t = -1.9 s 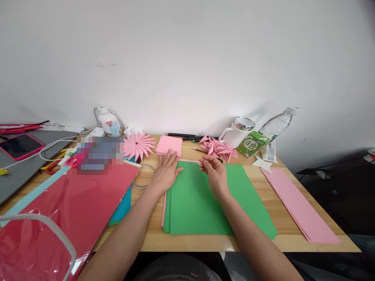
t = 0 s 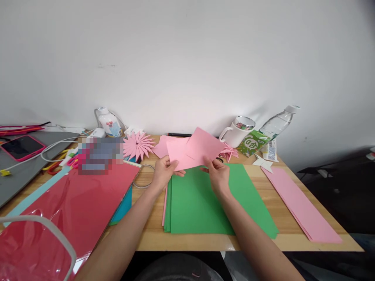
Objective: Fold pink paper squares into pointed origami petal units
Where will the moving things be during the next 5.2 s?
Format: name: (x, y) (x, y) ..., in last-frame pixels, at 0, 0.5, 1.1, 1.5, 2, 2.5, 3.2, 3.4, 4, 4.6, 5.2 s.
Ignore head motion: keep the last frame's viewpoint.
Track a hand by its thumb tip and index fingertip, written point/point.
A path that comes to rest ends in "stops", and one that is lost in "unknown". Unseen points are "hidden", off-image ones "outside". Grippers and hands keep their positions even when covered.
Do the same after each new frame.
pink paper square: (204, 147) (196, 151) (188, 157) (188, 157) (189, 167) (192, 172) (194, 178) (194, 176) (192, 176) (190, 175) (189, 176)
pink paper square: (179, 153) (170, 147) stops
left hand: (182, 160)/(179, 159) (165, 149)/(164, 153) (179, 155)/(173, 152) (181, 158)/(168, 145) (196, 178)/(186, 152) (199, 179)/(191, 158) (201, 189)/(196, 164) (204, 190)/(200, 183) (195, 171)/(194, 168) (191, 168)/(191, 164) (192, 168)/(190, 166)
right hand: (206, 157)/(204, 162) (202, 159)/(205, 154) (198, 162)/(196, 153) (199, 161)/(197, 154) (195, 165)/(200, 160) (195, 167)/(199, 164) (197, 167)/(200, 180) (194, 168)/(198, 178) (193, 169)/(199, 158) (193, 168)/(194, 165) (193, 169)/(194, 166)

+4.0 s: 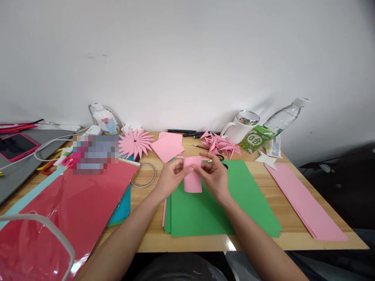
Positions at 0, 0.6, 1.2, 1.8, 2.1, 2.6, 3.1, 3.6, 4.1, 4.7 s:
pink paper square: (193, 175) (190, 174) (189, 175) (190, 176) (190, 176) (188, 178) (187, 180) (187, 180) (188, 180) (190, 175)
left hand: (196, 170)/(194, 167) (191, 167)/(191, 163) (192, 167)/(191, 165) (192, 168)/(188, 168) (192, 169)/(188, 169) (192, 170)/(187, 171) (190, 167)/(187, 170) (190, 167)/(186, 170) (190, 167)/(188, 167) (196, 180)/(193, 172)
right hand: (193, 168)/(199, 156) (193, 167)/(195, 163) (193, 168)/(194, 164) (192, 168)/(194, 166) (192, 168)/(196, 167) (193, 167)/(195, 168) (192, 170)/(196, 171) (191, 171)/(195, 172) (193, 169)/(196, 171) (195, 165)/(197, 168)

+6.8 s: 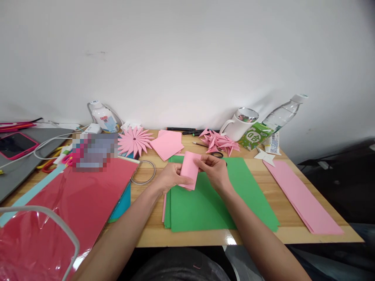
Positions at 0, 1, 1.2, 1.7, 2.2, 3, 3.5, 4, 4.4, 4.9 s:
left hand: (197, 186)/(193, 175) (194, 184)/(193, 173) (193, 182)/(191, 173) (193, 169)/(189, 170) (190, 164)/(184, 169) (184, 157)/(178, 166) (195, 175)/(190, 174) (190, 165)/(178, 174) (190, 164)/(184, 171) (189, 170)/(184, 176)
right hand: (195, 161)/(198, 164) (194, 161)/(196, 163) (192, 164)/(192, 162) (191, 171)/(193, 167) (191, 173)/(193, 170) (188, 177)/(192, 173) (191, 169)/(195, 166) (192, 168)/(196, 165) (193, 167)/(196, 165) (195, 167)/(195, 161)

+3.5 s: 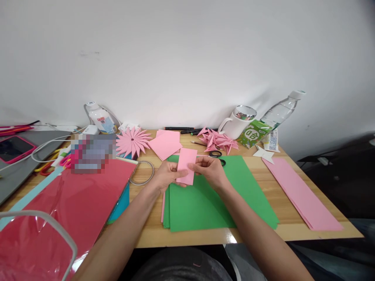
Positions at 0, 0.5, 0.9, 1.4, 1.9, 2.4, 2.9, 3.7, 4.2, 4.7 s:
pink paper square: (186, 166) (186, 165) (187, 165) (188, 174) (187, 181) (186, 173) (189, 170) (184, 164) (181, 161) (180, 165)
left hand: (193, 175)/(188, 174) (187, 165)/(176, 174) (187, 164)/(182, 171) (187, 169)/(182, 176) (188, 174)/(178, 181) (184, 168)/(182, 174) (177, 167)/(179, 173) (183, 157)/(181, 160) (187, 163)/(183, 157) (188, 164)/(186, 161)
right hand: (189, 169)/(193, 165) (189, 168)/(193, 165) (190, 167)/(194, 165) (192, 166)/(192, 161) (189, 172)/(189, 170) (194, 162)/(193, 161) (195, 162)/(196, 163) (185, 176)/(185, 157) (189, 166)/(181, 159) (185, 173)/(182, 159)

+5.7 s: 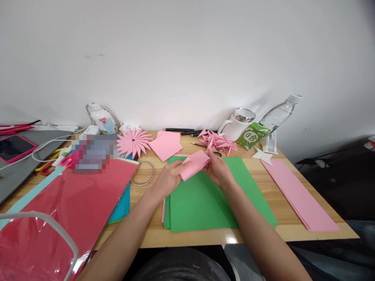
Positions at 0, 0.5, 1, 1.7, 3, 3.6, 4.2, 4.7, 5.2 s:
pink paper square: (193, 165) (191, 170) (189, 173) (188, 173) (184, 171) (185, 163) (187, 164) (190, 178) (189, 179)
left hand: (177, 172)/(195, 165) (190, 165)/(190, 154) (189, 168)/(185, 161) (190, 168)/(186, 161) (181, 158)/(178, 161) (176, 153)/(172, 156) (178, 158)/(175, 160) (176, 173)/(177, 176) (178, 174)/(180, 175)
right hand: (204, 151)/(199, 157) (192, 167)/(194, 157) (189, 168)/(187, 166) (189, 170)/(189, 166) (187, 176)/(191, 173) (193, 163)/(196, 166) (197, 160)/(199, 164) (201, 173)/(202, 177) (201, 173)/(198, 171)

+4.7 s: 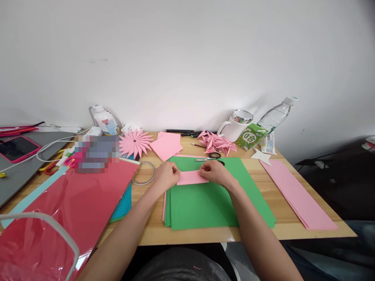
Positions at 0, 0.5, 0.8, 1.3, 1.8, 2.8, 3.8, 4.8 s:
pink paper square: (190, 177) (189, 179) (188, 180) (187, 180) (192, 179) (190, 182) (187, 164) (186, 168)
left hand: (176, 172)/(178, 175) (178, 174)/(180, 174) (181, 176)/(184, 182) (187, 181)/(185, 183) (192, 183)/(186, 183) (186, 190)/(185, 172) (184, 172)/(181, 163) (185, 167)/(184, 164)
right hand: (200, 173)/(202, 176) (201, 173)/(198, 170) (198, 174)/(193, 177) (189, 183)/(189, 184) (201, 183)/(202, 185) (193, 186)/(192, 177) (188, 173)/(195, 158) (187, 175)/(192, 166)

